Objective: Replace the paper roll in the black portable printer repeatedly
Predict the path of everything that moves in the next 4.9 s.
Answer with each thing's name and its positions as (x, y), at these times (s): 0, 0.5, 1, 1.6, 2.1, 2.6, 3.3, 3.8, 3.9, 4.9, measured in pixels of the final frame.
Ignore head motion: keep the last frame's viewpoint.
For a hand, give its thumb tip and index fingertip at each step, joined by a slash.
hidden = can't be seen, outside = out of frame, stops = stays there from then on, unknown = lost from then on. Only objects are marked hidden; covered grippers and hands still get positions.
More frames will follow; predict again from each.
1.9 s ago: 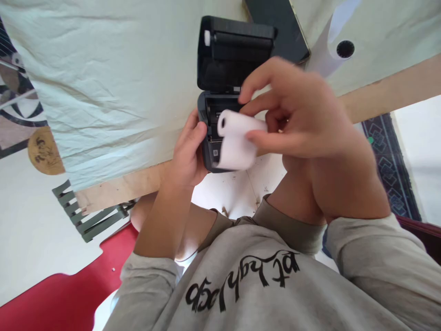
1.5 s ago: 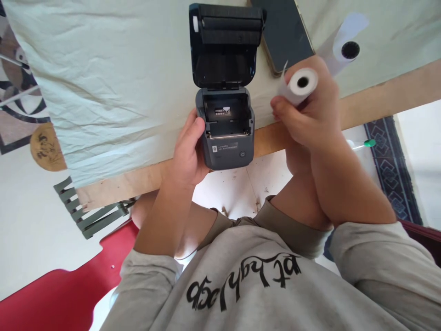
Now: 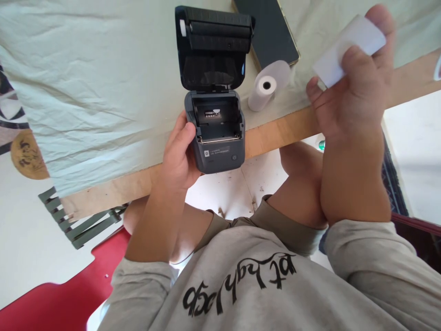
black portable printer: (214, 99) (216, 99) (215, 103) (208, 104) (211, 100) (214, 121) (215, 139) (215, 137) (213, 137) (215, 129)
thin white paper roll with wide black core: (348, 52) (363, 47) (292, 102) (215, 119) (211, 137) (220, 143) (218, 169) (220, 166) (216, 163) (221, 145)
left hand: (188, 118)/(202, 109) (189, 117)/(202, 108) (192, 118)/(204, 112) (188, 124)/(199, 112) (194, 132)/(198, 112) (226, 167)/(186, 88) (208, 149)/(206, 119) unknown
right hand: (343, 65)/(366, 25) (368, 55)/(390, 2) (269, 114)/(283, 61) (223, 131)/(225, 123) (221, 154)/(228, 150) (253, 120)/(254, 71) (218, 153)/(209, 117) (220, 150)/(211, 108) (218, 158)/(209, 109) (224, 138)/(226, 138)

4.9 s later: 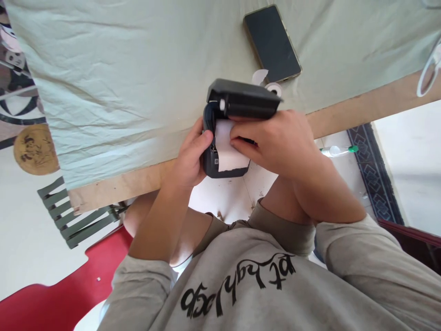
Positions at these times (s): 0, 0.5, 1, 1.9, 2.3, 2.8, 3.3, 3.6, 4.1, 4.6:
black portable printer: (227, 127) (220, 116) (221, 108) (226, 107) (225, 108) (224, 108) (222, 106) (222, 105) (223, 105) (225, 110)
thick white paper roll with small core: (271, 91) (271, 91) (271, 91) (271, 91) (271, 91) (257, 96) (277, 96) (290, 107) (281, 100) (278, 107)
thin white paper roll with wide black core: (231, 143) (333, 75) (327, 77) hidden hidden (326, 77) stops
left hand: (211, 124)/(223, 119) (190, 115)/(216, 119) (194, 114)/(218, 122) (197, 117)/(218, 119) (193, 117)/(216, 120) (200, 118)/(218, 116) (194, 115)/(217, 115) (191, 110)/(218, 116) (193, 112)/(222, 117) (200, 113)/(219, 118)
right hand: (233, 136)/(235, 138) (333, 72)/(306, 62) (306, 95)/(326, 64) (259, 62)/(282, 15) unknown

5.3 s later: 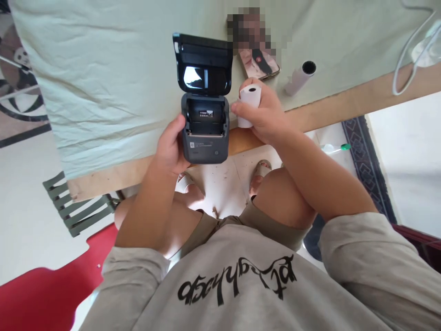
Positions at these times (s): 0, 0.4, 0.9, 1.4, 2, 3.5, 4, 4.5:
black portable printer: (205, 103) (196, 99) (199, 100) (201, 100) (193, 100) (191, 89) stops
thick white paper roll with small core: (249, 103) (248, 107) (251, 114) (256, 100) (224, 112) (217, 131) (212, 138) (217, 126)
right hand: (227, 105)/(244, 98) (228, 110)/(243, 104) (241, 124)/(239, 108) (244, 112)/(248, 84) (213, 121)/(220, 84) (211, 126)/(221, 109) (204, 144)/(218, 113) (214, 147)/(214, 102)

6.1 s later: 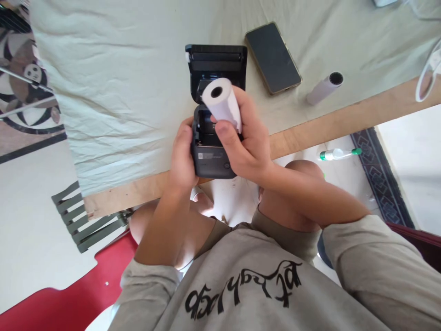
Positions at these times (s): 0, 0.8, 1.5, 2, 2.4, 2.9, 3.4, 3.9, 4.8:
black portable printer: (212, 124) (211, 105) (206, 104) (214, 131) (213, 134) (216, 135) (214, 133) (223, 107) (215, 117)
thick white paper roll with small core: (223, 105) (217, 118) (211, 138) (220, 154) (220, 160) (221, 159) (218, 159) (225, 139) (388, 52)
left hand: (186, 117)/(205, 122) (198, 127)/(196, 114) (207, 137)/(196, 118) (217, 154)/(189, 107) (210, 139)/(205, 125) (185, 120)/(205, 122) (186, 119)/(201, 124) (207, 135)/(208, 112) (198, 131)/(205, 115)
right hand: (216, 122)/(207, 90) (216, 126)/(219, 115) (219, 156)/(221, 150) (239, 93)/(231, 80) (217, 143)/(211, 105) (220, 140)/(213, 104) (221, 151)/(208, 108) (236, 109)/(238, 115) (398, 38)/(377, 62)

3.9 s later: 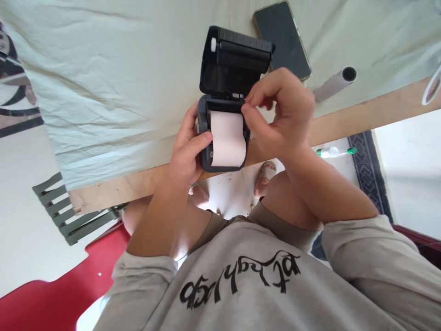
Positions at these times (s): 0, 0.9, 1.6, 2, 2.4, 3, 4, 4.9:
black portable printer: (227, 101) (218, 111) (219, 108) (223, 106) (225, 106) (224, 103) (223, 131) (222, 129)
thick white paper roll with small core: (227, 136) (420, 50) (380, 70) stops
thin white paper roll with wide black core: (336, 84) (336, 84) (336, 84) (332, 81) (284, 102) (225, 124) (227, 156) (225, 153)
left hand: (208, 131)/(210, 106) (199, 127)/(207, 108) (200, 128)/(210, 107) (203, 131)/(210, 106) (210, 131)/(211, 107) (206, 126)/(211, 108) (221, 138)/(208, 104) (190, 113)/(203, 104)
right hand: (243, 105)/(244, 111) (438, 36)/(400, 63) (380, 84)/(420, 28) (317, 101)/(333, 50) (273, 120)/(260, 70) (235, 124)/(234, 133) (231, 141)/(227, 100) (233, 145)/(236, 98)

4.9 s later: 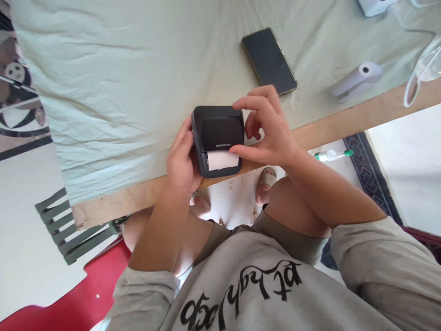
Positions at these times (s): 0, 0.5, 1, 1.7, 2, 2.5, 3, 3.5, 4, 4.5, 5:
black portable printer: (218, 138) (222, 115) (225, 120) (223, 120) (224, 119) (225, 119) (227, 119) (224, 120) (224, 127) (223, 143) (221, 140)
thick white paper roll with small core: (357, 81) (357, 81) (357, 81) (357, 81) (357, 81) (406, 51) (232, 123) (225, 146) (226, 152) (225, 167) (225, 164)
thin white paper roll with wide black core: (223, 160) (225, 143) (229, 148) (300, 93) stops
left hand: (188, 126)/(200, 117) (208, 136)/(210, 112) (207, 142)/(205, 116) (207, 136)/(207, 113) (205, 135)/(209, 112) (206, 138)/(209, 113) (207, 137)/(208, 115) (197, 135)/(206, 115) (225, 156)/(207, 114) (213, 141)/(214, 125) (188, 125)/(209, 118)
right hand: (229, 152)/(229, 110) (225, 118)/(230, 123) (238, 143)/(233, 126) (282, 108)/(301, 85) (348, 78)/(377, 38) (404, 50)/(407, 40) (227, 138)/(230, 119) (236, 150)/(237, 155) (275, 112)/(280, 70) (229, 150)/(221, 114) (229, 148)/(222, 110)

